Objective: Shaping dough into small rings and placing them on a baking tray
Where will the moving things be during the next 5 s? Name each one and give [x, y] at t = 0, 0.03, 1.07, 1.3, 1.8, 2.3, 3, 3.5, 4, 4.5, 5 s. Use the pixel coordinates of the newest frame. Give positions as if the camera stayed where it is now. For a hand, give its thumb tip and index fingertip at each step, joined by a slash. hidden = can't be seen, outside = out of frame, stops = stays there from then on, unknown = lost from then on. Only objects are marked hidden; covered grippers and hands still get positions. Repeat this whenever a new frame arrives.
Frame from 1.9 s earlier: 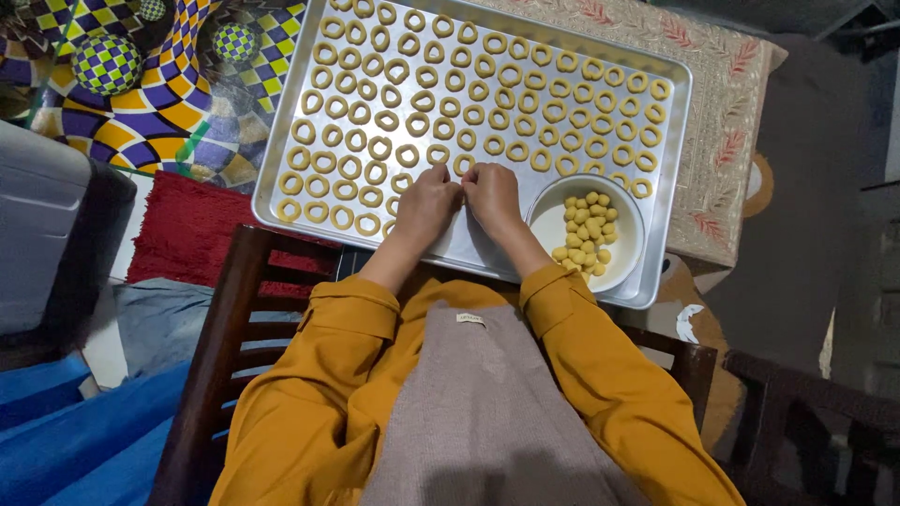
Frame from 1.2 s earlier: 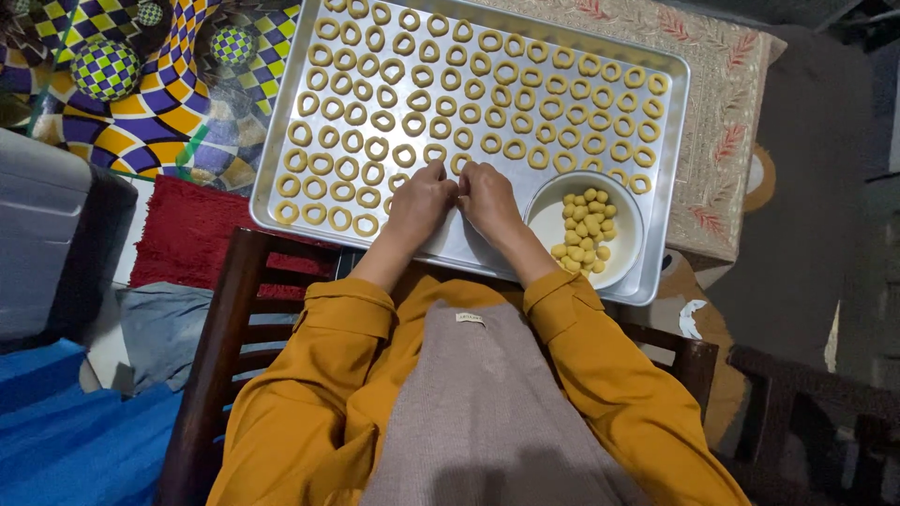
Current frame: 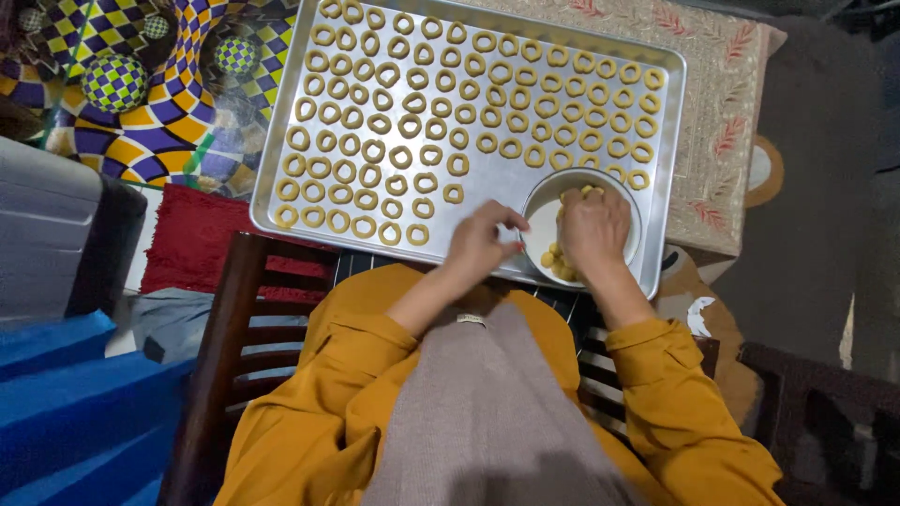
yellow dough piece: hidden hidden [505, 219] [508, 217] hidden hidden hidden [481, 232] [488, 235] [495, 239] [483, 236]
left hand: [525, 246]/[527, 227] [529, 248]/[532, 232] [460, 155]/[514, 139] [455, 175]/[512, 153] [432, 158]/[487, 134] [423, 157]/[498, 142] [428, 173]/[510, 165] [435, 177]/[513, 171] [424, 177]/[497, 165] [436, 176]/[524, 171] [425, 174]/[492, 161]
right hand: [567, 211]/[574, 206] [567, 210]/[573, 206] [474, 284]/[505, 188] [480, 259]/[512, 176] [446, 312]/[473, 213] [460, 325]/[450, 231] [455, 298]/[470, 212] [466, 295]/[475, 201] [454, 310]/[456, 218] [482, 273]/[500, 179] [452, 327]/[447, 230]

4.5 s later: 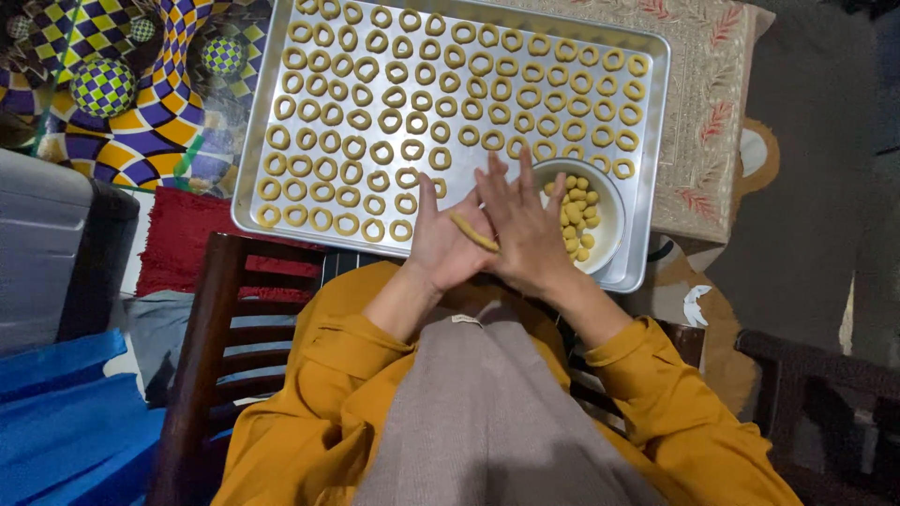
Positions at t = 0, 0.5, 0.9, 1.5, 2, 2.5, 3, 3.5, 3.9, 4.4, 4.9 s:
yellow dough piece: [474, 233] [463, 230] [455, 227] hidden hidden [444, 219] [457, 217] [463, 204] [464, 207] [455, 212] [432, 208]
left hand: [413, 171]/[502, 163] [403, 168]/[471, 154] [413, 180]/[485, 167] [408, 175]/[479, 161] [402, 168]/[476, 153] [410, 177]/[489, 164] [393, 168]/[473, 150] [462, 204]/[471, 185] [452, 197]/[443, 172] [443, 207]/[435, 197] [426, 203]/[427, 193]
right hand: [461, 268]/[478, 172] [433, 323]/[426, 225] [441, 287]/[451, 198] [434, 316]/[429, 220] [433, 329]/[420, 228] [443, 300]/[441, 203] [449, 253]/[465, 212] [484, 218]/[480, 200] [479, 221]/[489, 207] [466, 204]/[474, 183] [432, 195]/[433, 187]

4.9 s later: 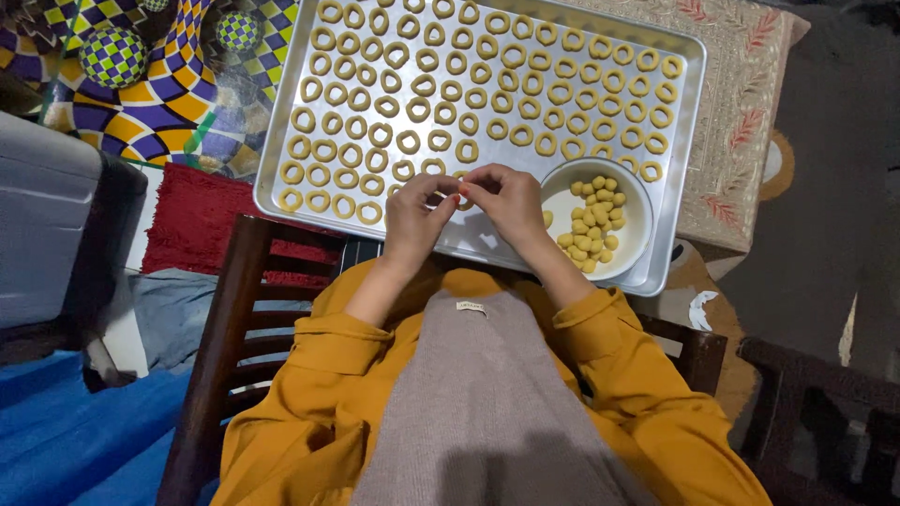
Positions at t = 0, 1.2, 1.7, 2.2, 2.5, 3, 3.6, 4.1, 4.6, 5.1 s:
yellow dough piece: [546, 219] [546, 219] [548, 211] [550, 204] [497, 206] [520, 203] hidden hidden [522, 226] hidden
left hand: [458, 195]/[460, 186] [451, 212]/[451, 209] [454, 212]/[455, 200] [496, 186]/[499, 168] [446, 139]/[501, 116] [464, 162]/[527, 133] [448, 157]/[536, 145] [453, 165]/[535, 155] [460, 165]/[557, 179] [457, 164]/[538, 151]
right hand: [463, 188]/[465, 179] [462, 196]/[466, 196] [511, 181]/[516, 178] [552, 215]/[555, 199] [481, 266]/[490, 213] [494, 256]/[527, 169] [470, 272]/[505, 184] [475, 279]/[501, 185] [496, 242]/[527, 163] [466, 317]/[473, 207]

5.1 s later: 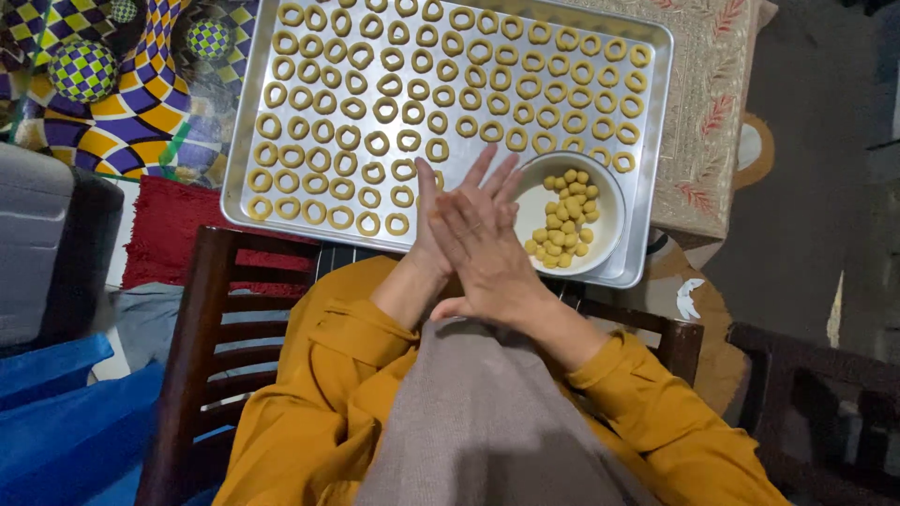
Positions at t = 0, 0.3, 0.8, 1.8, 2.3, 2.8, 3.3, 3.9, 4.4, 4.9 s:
yellow dough piece: hidden hidden hidden hidden hidden [474, 212] [480, 204] [476, 220] [448, 223] [425, 236]
left hand: [416, 166]/[497, 149] [414, 159]/[501, 144] [406, 146]/[487, 133] [420, 168]/[502, 159] [413, 167]/[497, 156] [440, 170]/[503, 169] [468, 175]/[472, 166] [469, 212]/[470, 185] [447, 212]/[447, 201] [419, 232]/[420, 220]
right hand: [433, 320]/[434, 208] [431, 324]/[432, 215] [437, 334]/[424, 225] [440, 306]/[448, 200] [434, 303]/[439, 200] [475, 219]/[486, 211] [484, 221]/[491, 195] [482, 211]/[488, 189] [446, 210]/[453, 198] [433, 226]/[432, 218]

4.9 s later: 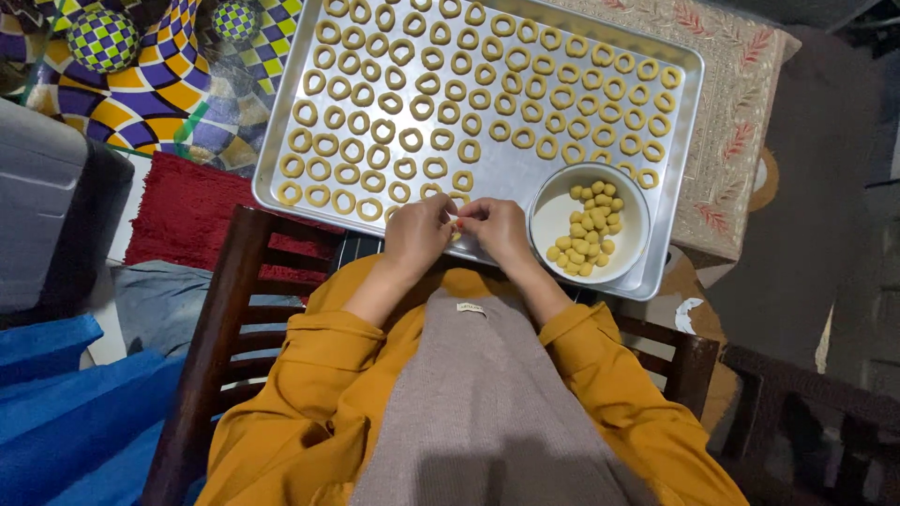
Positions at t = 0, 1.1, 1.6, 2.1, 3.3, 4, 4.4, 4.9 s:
yellow dough piece: hidden hidden hidden [559, 209] hidden [501, 212] hidden hidden
left hand: [449, 226]/[451, 215] [441, 221]/[449, 222] [474, 225]/[489, 222] [538, 164]/[570, 162] [451, 136]/[507, 107] [466, 153]/[543, 149] [452, 146]/[534, 142] [453, 149]/[537, 147]
right hand: [461, 222]/[460, 214] [556, 209]/[544, 204] [600, 226]/[595, 217] [566, 203]/[565, 190] [462, 308]/[493, 204] [478, 302]/[492, 199] [466, 313]/[476, 210] [473, 320]/[467, 219]

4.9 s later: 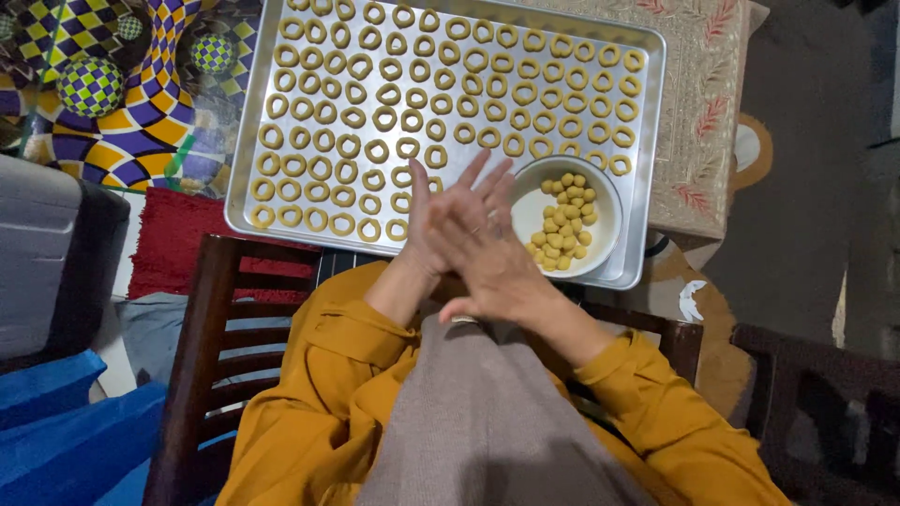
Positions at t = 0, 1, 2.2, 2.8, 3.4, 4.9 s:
yellow dough piece: hidden hidden hidden hidden [496, 198] [475, 208]
left hand: [405, 160]/[488, 150] [405, 157]/[486, 146] [419, 172]/[503, 163] [416, 175]/[500, 165] [491, 203]/[508, 183] [470, 204]/[466, 193]
right hand: [438, 330]/[424, 229] [435, 345]/[415, 238] [449, 293]/[454, 193] [440, 295]/[452, 192] [502, 204]/[503, 196] [481, 197]/[482, 191]

